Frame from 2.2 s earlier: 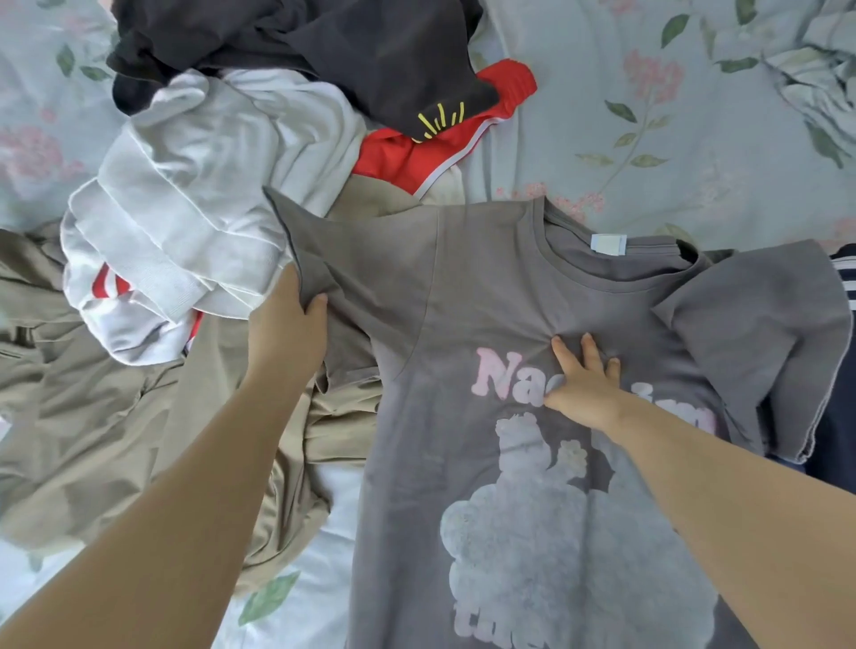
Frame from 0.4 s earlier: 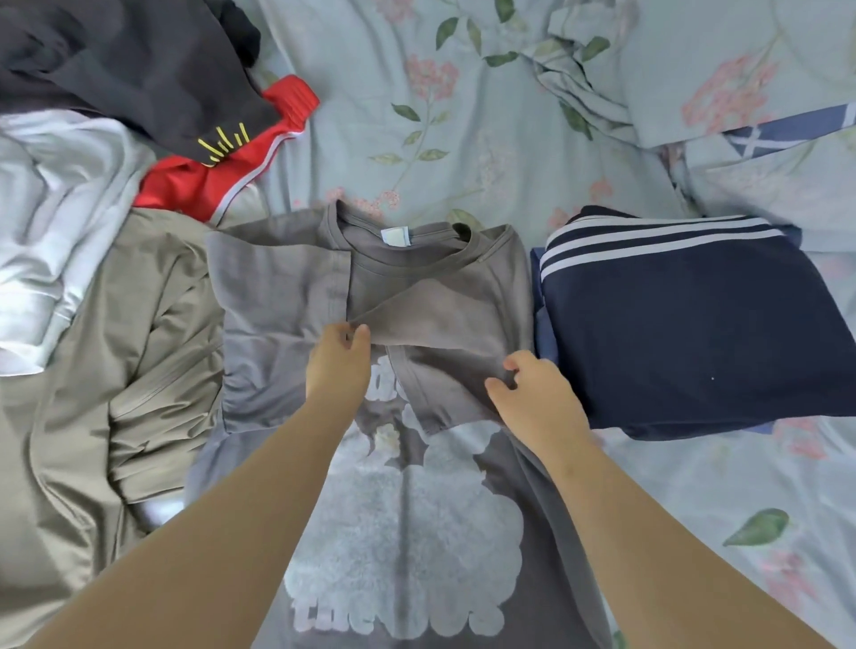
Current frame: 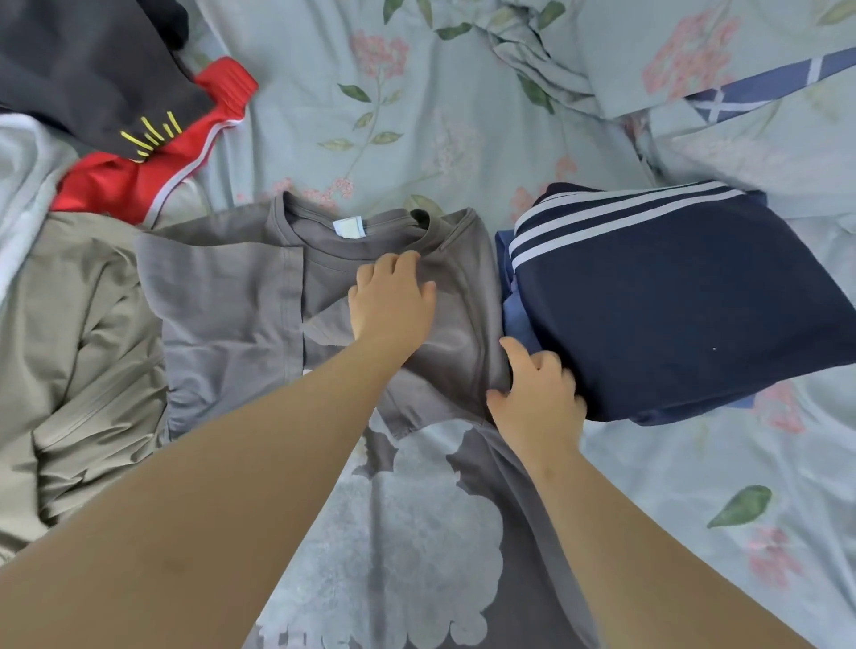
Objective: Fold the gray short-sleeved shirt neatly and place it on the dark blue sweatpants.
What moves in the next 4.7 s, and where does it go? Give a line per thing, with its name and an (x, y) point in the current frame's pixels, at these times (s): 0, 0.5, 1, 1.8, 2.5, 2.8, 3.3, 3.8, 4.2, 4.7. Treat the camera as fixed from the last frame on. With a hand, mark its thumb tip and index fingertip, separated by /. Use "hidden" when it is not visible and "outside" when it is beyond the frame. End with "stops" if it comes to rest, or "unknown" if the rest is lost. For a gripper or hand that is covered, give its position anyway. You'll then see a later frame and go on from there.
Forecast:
gray short-sleeved shirt: (401, 448) (400, 433) (403, 447) (428, 475) (268, 439) (268, 467) (274, 497) (259, 580) (259, 565) (247, 569)
left hand: (425, 275)/(409, 248) (477, 234)/(490, 229) (460, 325)/(467, 304) (495, 284)/(492, 297) (177, 304)/(180, 308) (239, 364)/(212, 352) (241, 453)/(224, 442) (236, 544)/(243, 556) (156, 647)/outside outside
right hand: (499, 387)/(507, 336) (493, 364)/(504, 367) (526, 411)/(517, 393) (520, 437)/(528, 430) (239, 511)/(230, 452) (269, 532)/(286, 516) (312, 592)/(327, 595) outside outside outside

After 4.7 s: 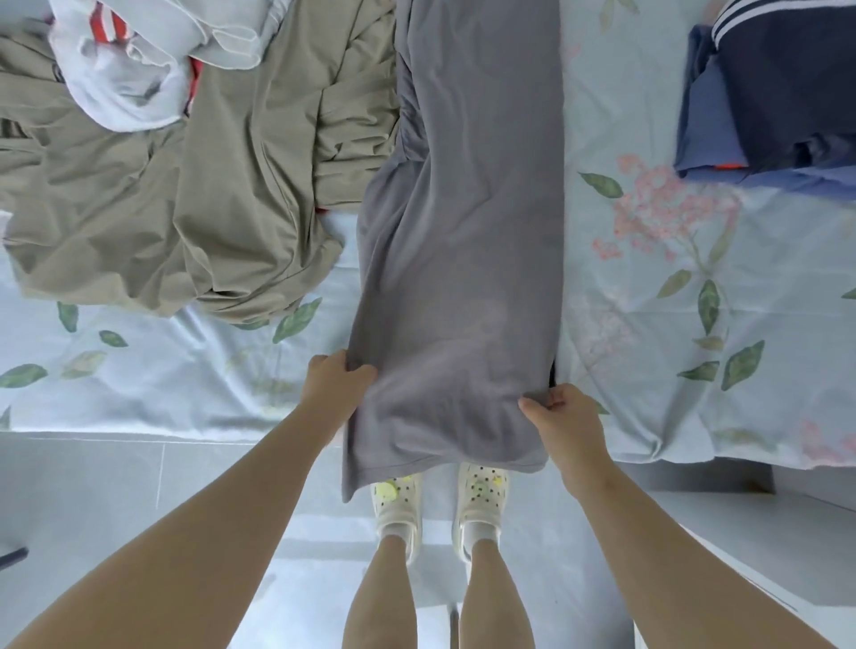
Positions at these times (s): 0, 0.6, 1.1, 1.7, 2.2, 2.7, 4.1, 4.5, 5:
gray short-sleeved shirt: (468, 234) (489, 233) (489, 232) (487, 220) (485, 209) (480, 199) (480, 180) (521, 133) (519, 176)
left hand: (368, 366)/(358, 379) (415, 406)/(403, 414) (415, 301)/(384, 291) (405, 185)/(389, 188) (432, 87)/(426, 91) (437, 68)/(419, 88) (425, 18)/(400, 32) outside (456, 92)/(437, 108)
right hand: (520, 399)/(536, 407) (565, 425)/(570, 421) (565, 346)/(581, 333) (570, 263)/(585, 243) (540, 178)/(559, 167) (534, 155)/(546, 154) (537, 29)/(540, 35) outside (593, 123)/(596, 139)

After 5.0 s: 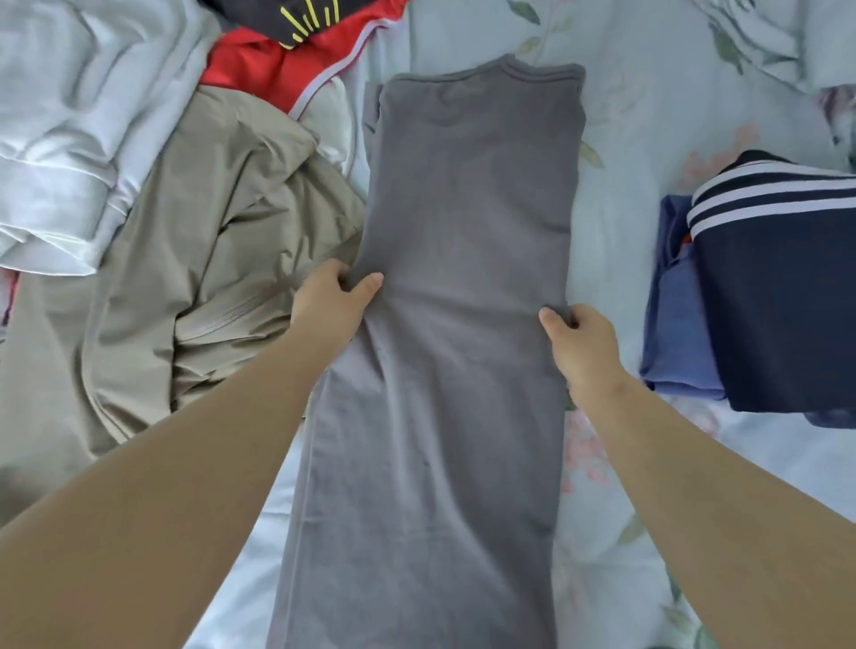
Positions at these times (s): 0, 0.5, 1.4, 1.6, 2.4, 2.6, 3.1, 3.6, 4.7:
gray short-sleeved shirt: (455, 375) (447, 403) (439, 432) (435, 422) (464, 306) (468, 260) (475, 343) (485, 328) (482, 314)
left hand: (375, 271)/(354, 284) (339, 422)/(316, 430) (314, 602)/(285, 569) (315, 615)/(298, 600) (338, 280)/(333, 288) (404, 314)/(349, 261) (398, 427)/(374, 364) (347, 157)/(370, 186) (383, 433)/(377, 421)
right hand: (545, 307)/(548, 327) (526, 452)/(529, 460) (502, 647)/(520, 648) outside (582, 318)/(569, 339) (511, 313)/(530, 299) (537, 427)/(541, 405) (649, 253)/(650, 255) (583, 430)/(578, 450)

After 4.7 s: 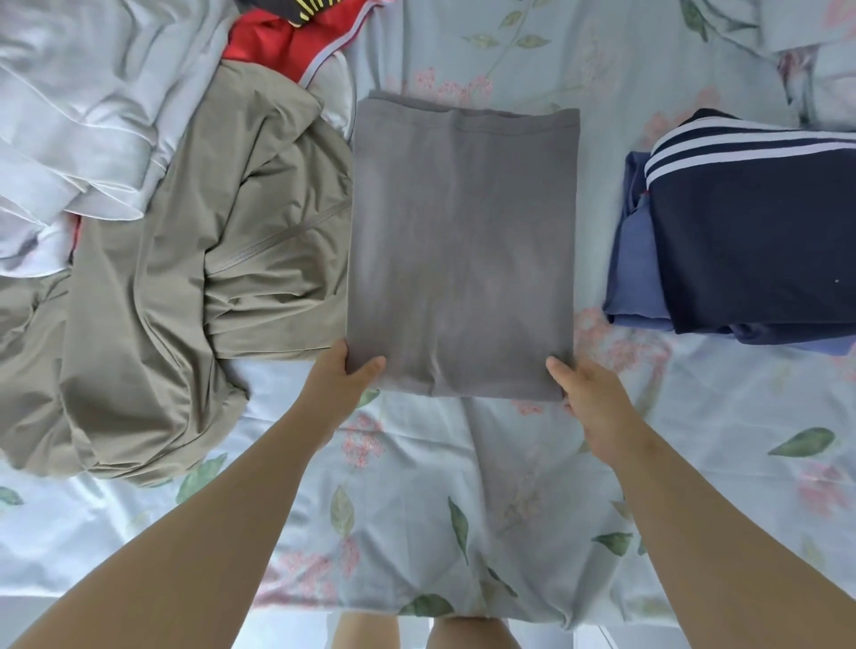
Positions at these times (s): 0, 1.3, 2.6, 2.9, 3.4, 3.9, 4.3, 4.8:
gray short-sleeved shirt: (463, 254) (472, 322) (456, 435) (469, 424) (683, 280) (706, 231) (669, 270) (683, 258)
left hand: (379, 355)/(374, 347) (412, 304)/(412, 290) (402, 431)/(362, 429) (408, 419)/(396, 417) (724, 215)/(672, 242) (776, 200)/(800, 121) (747, 264)/(734, 213) (727, 277)/(696, 237)
right hand: (549, 353)/(544, 370) (581, 303)/(569, 302) (533, 442)/(556, 448) (571, 438)/(569, 450) outside outside (783, 261)/(808, 230) (788, 253)/(841, 211)

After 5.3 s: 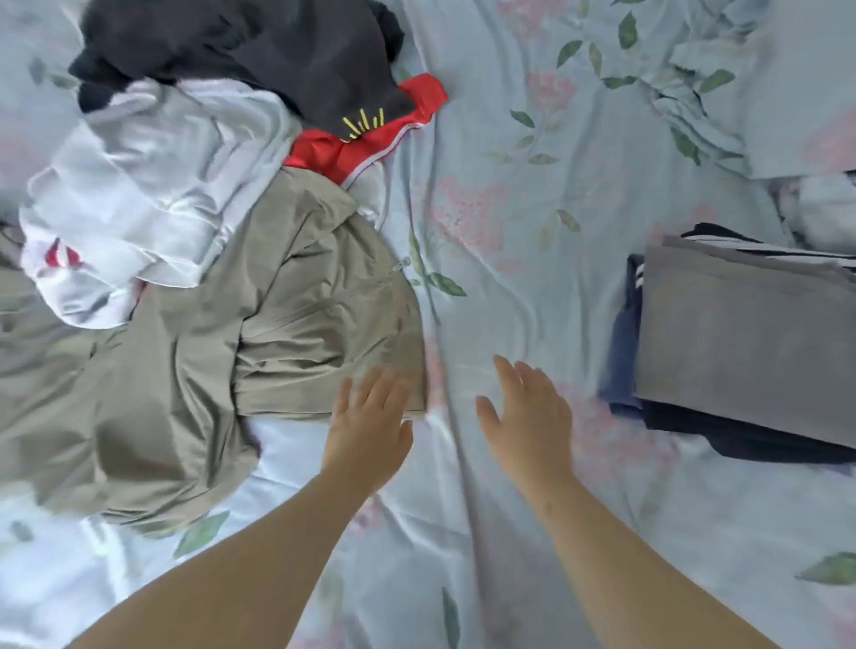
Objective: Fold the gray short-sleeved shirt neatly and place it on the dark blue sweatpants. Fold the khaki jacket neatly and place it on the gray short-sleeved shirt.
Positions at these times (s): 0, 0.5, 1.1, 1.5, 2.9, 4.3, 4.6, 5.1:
khaki jacket: (214, 361) (145, 358) (35, 367) outside hidden hidden hidden hidden
left hand: (403, 435)/(403, 393) (208, 461)/(193, 385) (58, 417)/(58, 430) outside unknown
right hand: (482, 392)/(494, 366) (269, 426)/(290, 381) (182, 476)/(221, 414) outside outside/(103, 257) unknown

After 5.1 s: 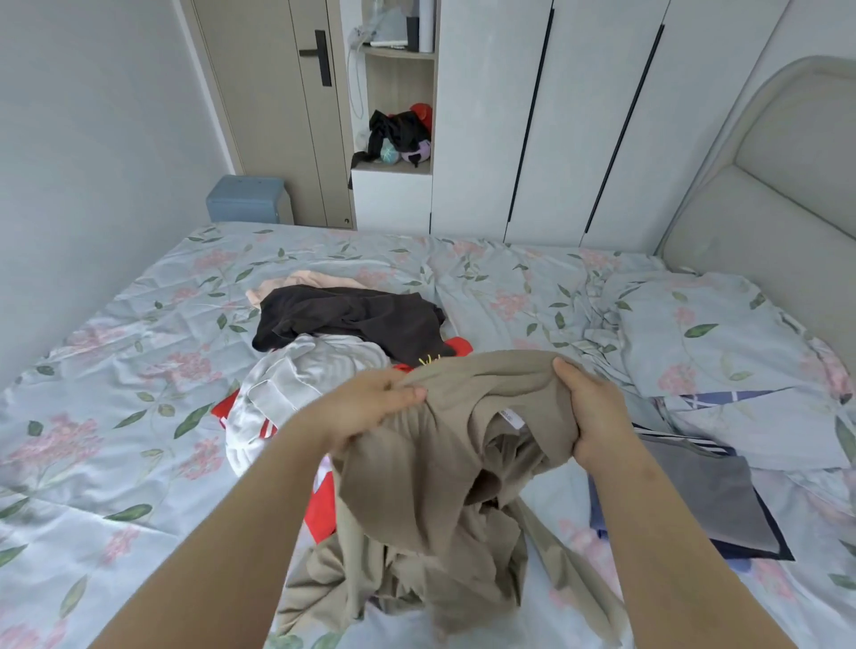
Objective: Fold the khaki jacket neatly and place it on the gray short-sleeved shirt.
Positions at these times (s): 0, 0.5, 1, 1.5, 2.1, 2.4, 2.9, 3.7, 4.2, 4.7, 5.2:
khaki jacket: (448, 488) (450, 504) (453, 451) (417, 505) (412, 488) (440, 400) (444, 418) (439, 293) (477, 367) (481, 365) (445, 338)
left hand: (422, 393)/(419, 406) (370, 377)/(434, 420) (395, 357)/(408, 419) (407, 374)/(420, 363) (379, 314)/(384, 316) (370, 282)/(384, 291) (376, 299)/(376, 281) (320, 110)/(315, 96) (412, 251)/(403, 266) (454, 349)/(459, 340) (384, 212)/(376, 197)
right hand: (546, 357)/(537, 363) (530, 445)/(525, 427) (527, 400)/(495, 406) (496, 433)/(494, 437) (477, 404)/(472, 410) (582, 265)/(508, 297) (524, 292)/(527, 264) (551, 120)/(570, 60) (509, 189)/(500, 187) (534, 156)/(511, 145) (563, 168)/(559, 161)

